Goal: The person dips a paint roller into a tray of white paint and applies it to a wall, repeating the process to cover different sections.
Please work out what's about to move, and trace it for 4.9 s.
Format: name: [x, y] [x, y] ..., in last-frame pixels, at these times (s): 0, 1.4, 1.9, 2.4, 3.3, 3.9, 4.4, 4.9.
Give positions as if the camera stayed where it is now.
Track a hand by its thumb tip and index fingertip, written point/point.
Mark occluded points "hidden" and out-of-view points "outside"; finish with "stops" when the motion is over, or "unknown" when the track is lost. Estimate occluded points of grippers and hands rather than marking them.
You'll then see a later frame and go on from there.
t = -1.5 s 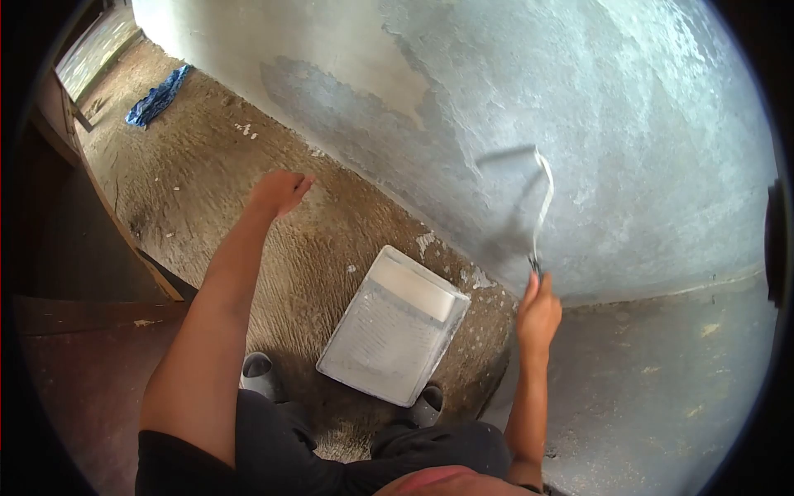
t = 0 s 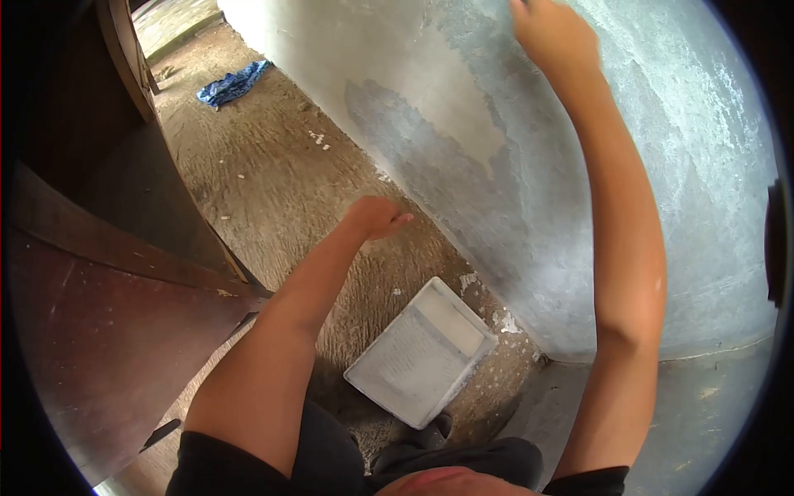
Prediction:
small paint roller with black handle: hidden [504, 33] [491, 36] [535, 69] [462, 50] [536, 300] [448, 331] [448, 357]
left hand: [410, 216]/[392, 221] [389, 200]/[369, 209] [402, 200]/[381, 207] [403, 194]/[383, 201] [387, 189]/[367, 202] [412, 215]/[398, 209] [412, 227]/[391, 224] [415, 228]/[392, 227]
right hand: outside/[530, 11] [541, 75]/[554, 71] [512, 58]/[528, 59] [568, 140]/[581, 130] [479, 74]/[495, 75] [512, 366]/[500, 375] [454, 380]/[446, 381] [454, 403]/[457, 396]

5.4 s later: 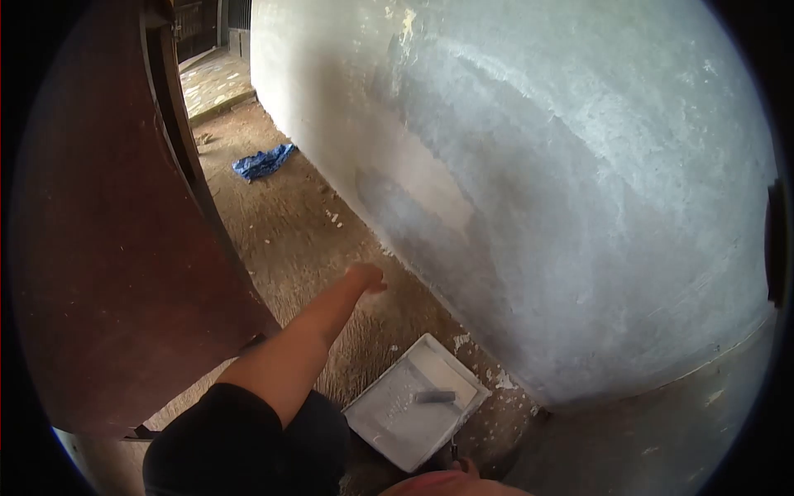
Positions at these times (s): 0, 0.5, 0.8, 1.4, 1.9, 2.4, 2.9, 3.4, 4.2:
small paint roller with black handle: [454, 422] [450, 408] [443, 397] [446, 405] [443, 410] [499, 364] [453, 207] [428, 187] [396, 161]
left hand: [387, 288]/[373, 285] [369, 246]/[364, 243] [373, 256]/[364, 259] [375, 267]/[367, 262] [381, 258]/[374, 256] [371, 259]/[365, 257] [367, 251]/[363, 251] stops
right hand: [456, 454]/[462, 449] [426, 446]/[426, 440] [409, 419]/[404, 417] [432, 453]/[441, 445] [434, 455]/[445, 446] [477, 426]/[492, 414] [472, 259]/[476, 239] [449, 231]/[452, 215] [410, 201]/[419, 200]

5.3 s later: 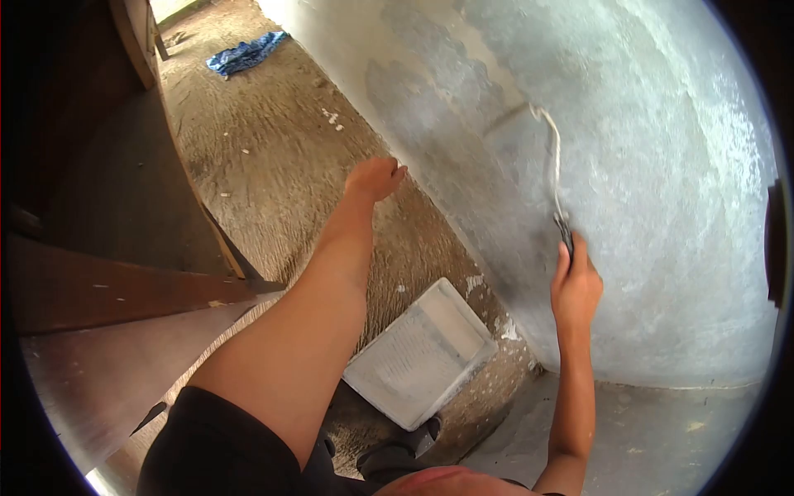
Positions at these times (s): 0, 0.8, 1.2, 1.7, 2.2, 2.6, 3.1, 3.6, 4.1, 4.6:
small paint roller with black handle: [556, 164] [544, 151] [618, 212] outside [549, 86] [461, 6] [517, 75] [519, 149] [410, 52] [545, 220]
left hand: [403, 169]/[391, 176] [392, 163]/[377, 171] [409, 174]/[394, 177] [386, 166]/[370, 170] [397, 163]/[382, 167] [400, 163]/[385, 168] [376, 151]/[362, 158] [382, 159]/[367, 165] [370, 157]/[353, 162] [404, 173]/[387, 173]
right hand: [566, 246]/[574, 231] [555, 230]/[567, 219] [606, 308]/[626, 285] [506, 71]/[499, 46] [574, 180]/[577, 149] [509, 82]/[495, 51] [547, 165]/[544, 132] [538, 235]/[540, 206] [440, 107]/[431, 84] [552, 298]/[558, 274]

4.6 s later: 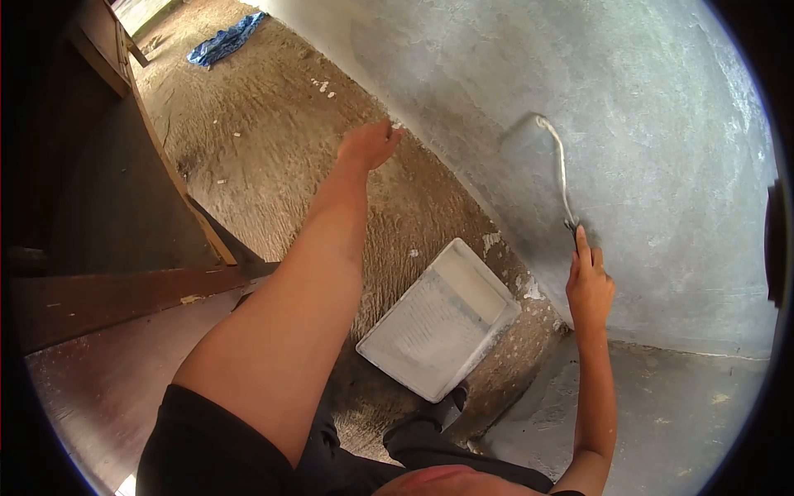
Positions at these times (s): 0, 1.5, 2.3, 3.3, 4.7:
small paint roller with black handle: [561, 169] [368, 29] [528, 200] [505, 169] [559, 221]
left hand: [402, 130]/[384, 133] [377, 117]/[358, 132] [394, 134]/[373, 146] [386, 121]/[368, 130] [405, 120]/[386, 131]
right hand: [575, 255]/[580, 228] [402, 79]/[399, 53] [529, 267]/[536, 269] [519, 233]/[527, 228] [559, 287]/[566, 288]

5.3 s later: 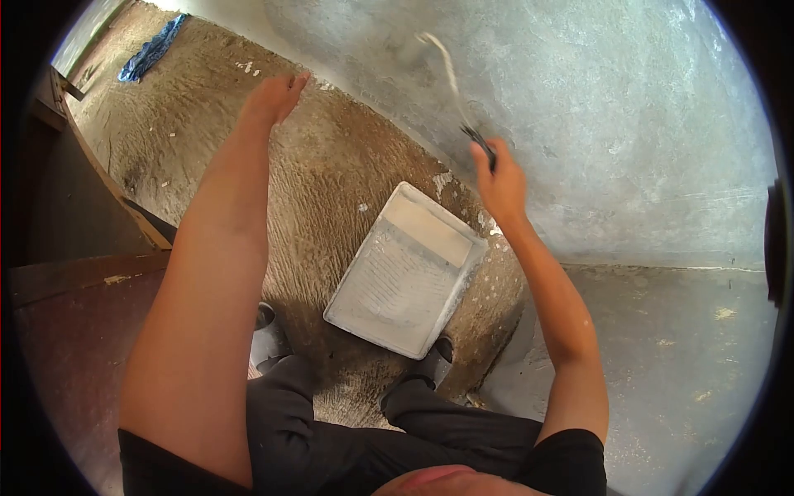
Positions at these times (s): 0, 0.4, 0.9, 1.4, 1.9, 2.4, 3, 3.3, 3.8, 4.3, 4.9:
small paint roller with black handle: [452, 82] [546, 164] [390, 2] [531, 202] [445, 115] [660, 110] hidden [638, 19] outside [671, 131] hidden
left hand: [307, 73]/[290, 84] [315, 80]/[297, 87] [317, 76]/[298, 87] [329, 81]/[315, 89] [358, 123]/[339, 132] [418, 201]/[415, 195] [372, 141]/[364, 134] [386, 137]/[377, 133] [371, 131]/[353, 128] [362, 135]/[338, 136] [338, 124]/[314, 128]
right hand: [475, 147]/[485, 147] [543, 228]/[546, 233] [419, 53]/[434, 60] [538, 256]/[546, 260] [485, 213]/[492, 202] [636, 240]/[648, 226] outside [670, 164]/[668, 110] [543, 6]/outside [640, 237]/[658, 209] unknown

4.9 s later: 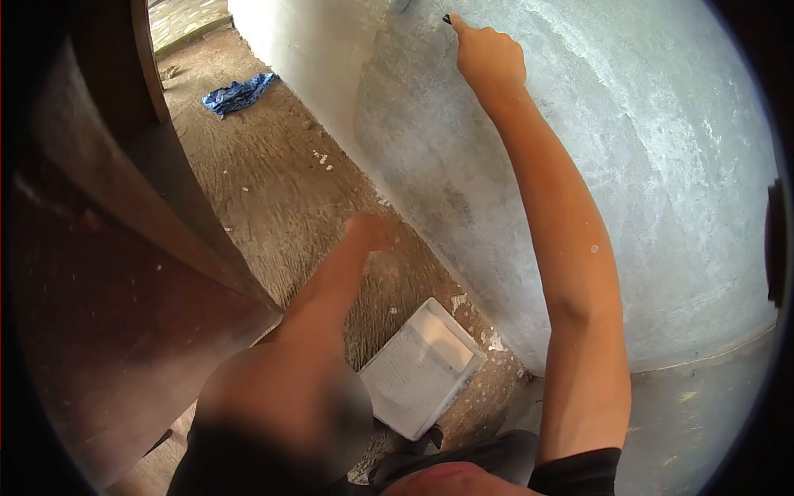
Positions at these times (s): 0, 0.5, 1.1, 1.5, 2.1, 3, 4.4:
small paint roller with black handle: [428, 5] [606, 233] [532, 14] outside outside [603, 131] [465, 353]
left hand: [397, 242]/[375, 238] [379, 260]/[368, 251] [375, 254]/[371, 248] [366, 262]/[359, 258] [364, 263]/[359, 259] [366, 266]/[359, 262] [365, 256]/[357, 247]
right hand: [469, 43]/[454, 18] [594, 317]/[603, 291] [581, 82]/[569, 51] [543, 54]/[525, 25] outside [613, 211]/[621, 192] [490, 388]/[490, 389]

